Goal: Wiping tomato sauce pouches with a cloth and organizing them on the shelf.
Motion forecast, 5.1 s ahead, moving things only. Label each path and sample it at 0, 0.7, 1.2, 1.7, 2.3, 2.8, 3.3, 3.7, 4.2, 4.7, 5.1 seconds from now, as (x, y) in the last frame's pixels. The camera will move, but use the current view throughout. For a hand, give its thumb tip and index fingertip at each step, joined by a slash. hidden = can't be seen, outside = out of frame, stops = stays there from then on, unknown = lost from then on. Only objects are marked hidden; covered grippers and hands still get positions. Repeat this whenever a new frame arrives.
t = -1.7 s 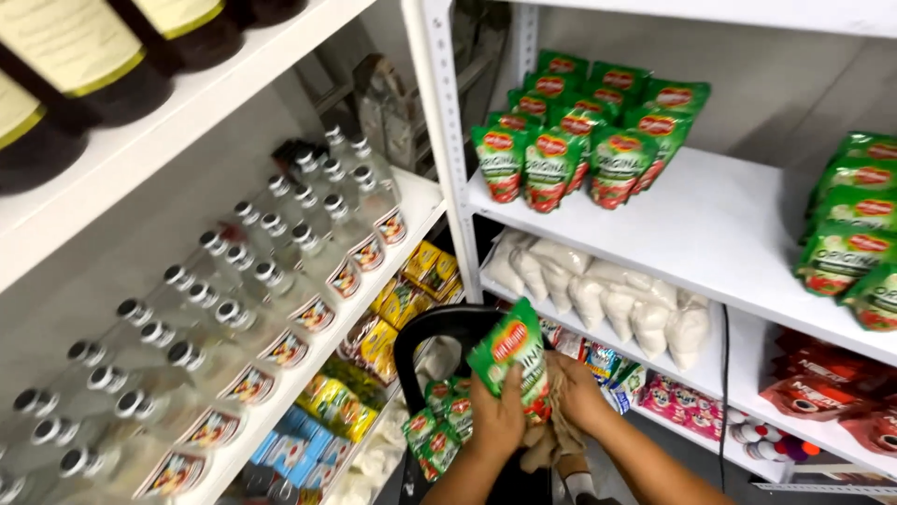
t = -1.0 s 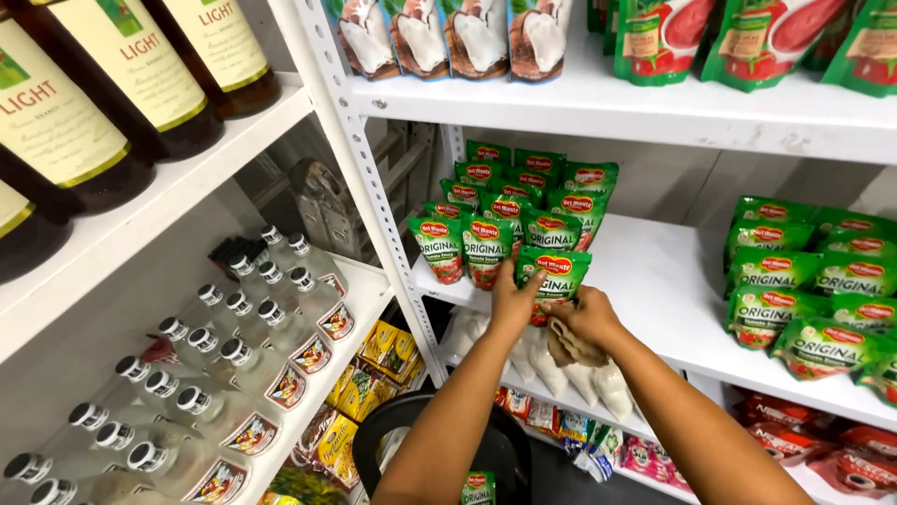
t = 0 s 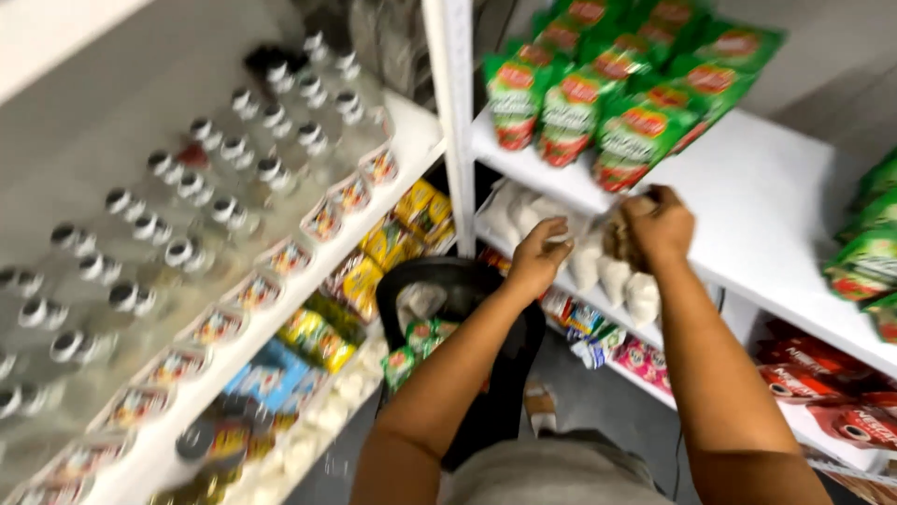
tan wiping cloth: (625, 236) (471, 430) (444, 354) (459, 453) (397, 399) (504, 426) (525, 417) (530, 417) (536, 406) (635, 460) (723, 313)
green tomato sauce pouch: hidden (412, 406) (420, 391) (418, 483) (400, 372) (447, 367) (472, 370) (462, 380) (505, 374) (608, 385) (746, 236)
right hand: (626, 201)/(648, 190) (447, 406)/(452, 389) (407, 381)/(397, 376) (437, 476)/(433, 467) (405, 438)/(391, 380) (506, 374)/(495, 336) (524, 366)/(518, 360) (519, 384)/(523, 360) (534, 392)/(545, 401) (603, 423)/(593, 381) (715, 260)/(725, 254)

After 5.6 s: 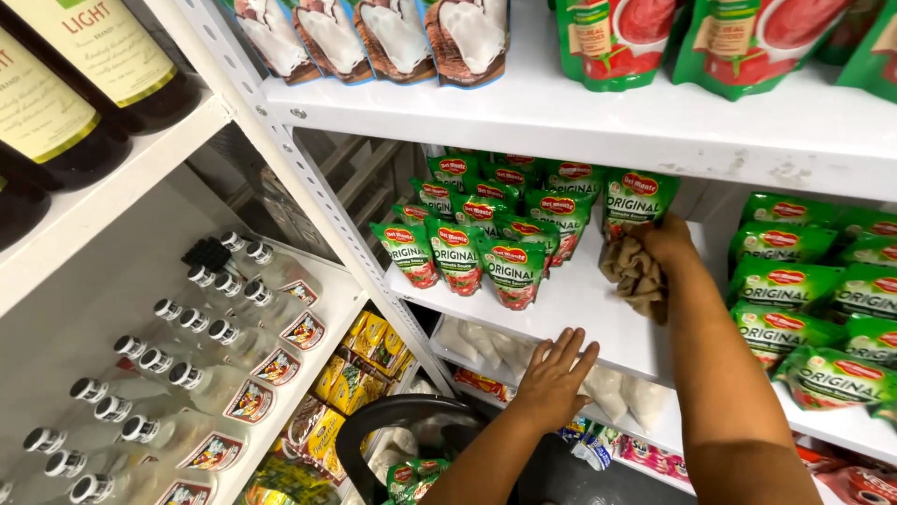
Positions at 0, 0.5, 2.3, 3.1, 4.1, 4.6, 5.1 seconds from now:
tan wiping cloth: (634, 274) (637, 287) outside (377, 497) outside (589, 441) (620, 321)
green tomato sauce pouch: (635, 205) (606, 205) stops
green tomato sauce pouch: hidden hidden outside outside outside (523, 433) (597, 258)
right hand: (630, 230)/(641, 224) (632, 241)/(660, 221) outside outside/(362, 467) (540, 468)/(519, 465) (554, 383)/(565, 369) (602, 257)/(618, 253)

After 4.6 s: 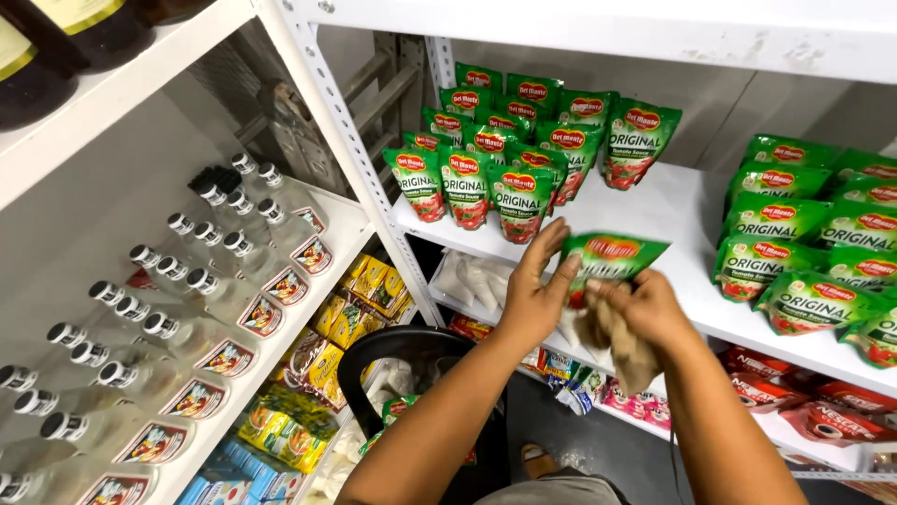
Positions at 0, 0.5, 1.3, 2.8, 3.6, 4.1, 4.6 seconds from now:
tan wiping cloth: (617, 341) (636, 250) (600, 334) outside (444, 375) (396, 384) (474, 415)
green tomato sauce pouch: (605, 267) (634, 171) (625, 154) stops
green tomato sauce pouch: (454, 422) (454, 422) (454, 422) (398, 449) (455, 413) (390, 338) (423, 341)
left hand: (580, 263)/(568, 227) (566, 315)/(567, 298) (442, 436)/(440, 421) (403, 469)/(401, 455) (444, 419)/(457, 397) (386, 363)/(400, 348) (407, 374)/(412, 348)
right hand: (586, 289)/(594, 279) (623, 188)/(637, 186) (593, 288)/(585, 276) (417, 502)/(406, 473) (422, 361)/(420, 341) (395, 402)/(386, 352) (447, 348)/(443, 345)

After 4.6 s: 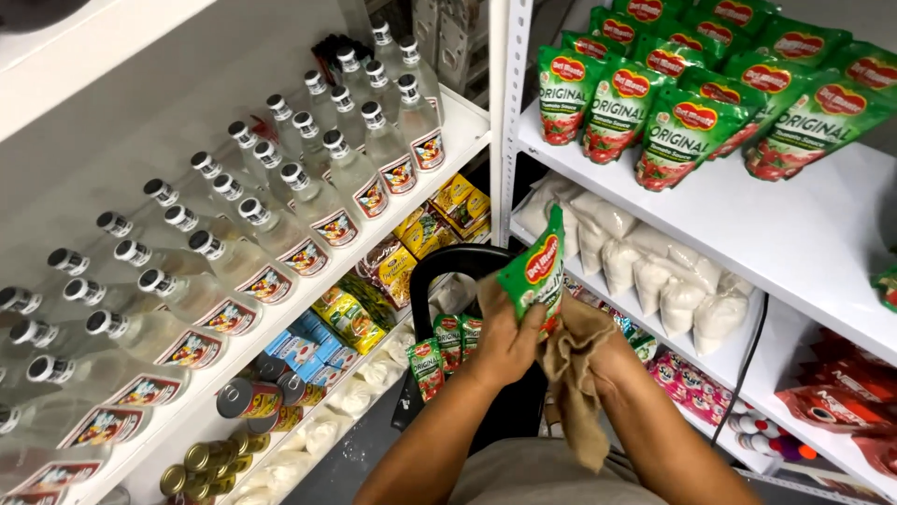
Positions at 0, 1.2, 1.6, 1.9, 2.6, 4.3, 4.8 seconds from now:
tan wiping cloth: (575, 365) (757, 276) (743, 238) (771, 298) (744, 265) (458, 404) (479, 382)
green tomato sauce pouch: (537, 278) (760, 205) (769, 171) (764, 177) (782, 167) hidden (763, 146)
green tomato sauce pouch: (426, 368) hidden hidden hidden hidden (424, 349) (442, 346)
left hand: (543, 306)/(547, 281) (799, 168)/(821, 122) (797, 115)/(820, 111) (798, 115)/(807, 109) (802, 112)/(824, 102) unknown
right hand: (564, 292)/(552, 288) (743, 237)/(767, 228) (743, 197)/(772, 188) (762, 251)/(797, 240) (756, 215)/(771, 212) (443, 360)/(449, 379) unknown

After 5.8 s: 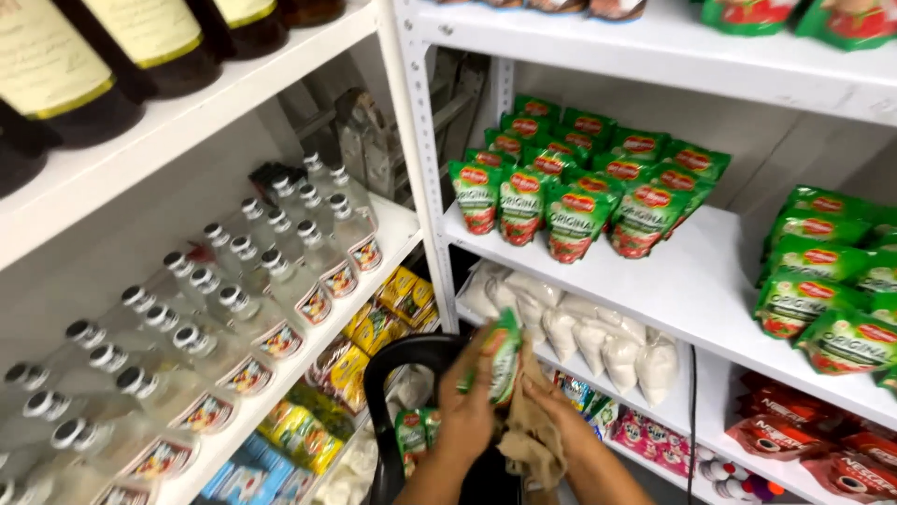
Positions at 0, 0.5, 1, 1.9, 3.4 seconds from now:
tan wiping cloth: (531, 421) (538, 421) (527, 440) (647, 359) (627, 298)
green tomato sauce pouch: (643, 219) (643, 219) (643, 219) (643, 219) (663, 195)
green tomato sauce pouch: (498, 358) (459, 358) (462, 358) (585, 365) (646, 218)
left hand: (490, 362)/(494, 328) (427, 363)/(442, 339) (438, 366)/(457, 347) (587, 371)/(584, 370) (649, 191)/(650, 185)
right hand: (526, 387)/(508, 382) (525, 387)/(527, 364) (506, 423)/(512, 376) (681, 319)/(673, 329) (631, 265)/(653, 253)

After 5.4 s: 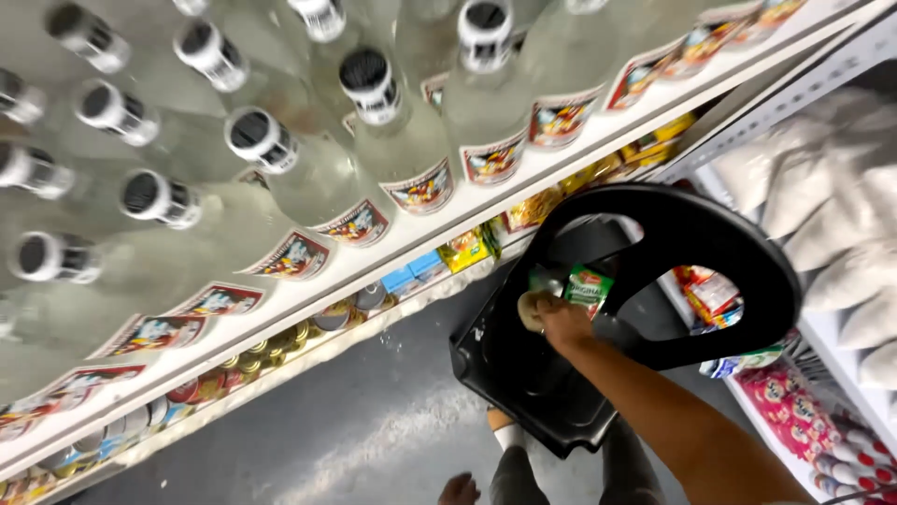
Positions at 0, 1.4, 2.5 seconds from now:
tan wiping cloth: (533, 310) outside outside
green tomato sauce pouch: (545, 285) outside outside
left hand: (474, 464)/(473, 458) outside outside
right hand: (542, 308)/(546, 307) outside outside

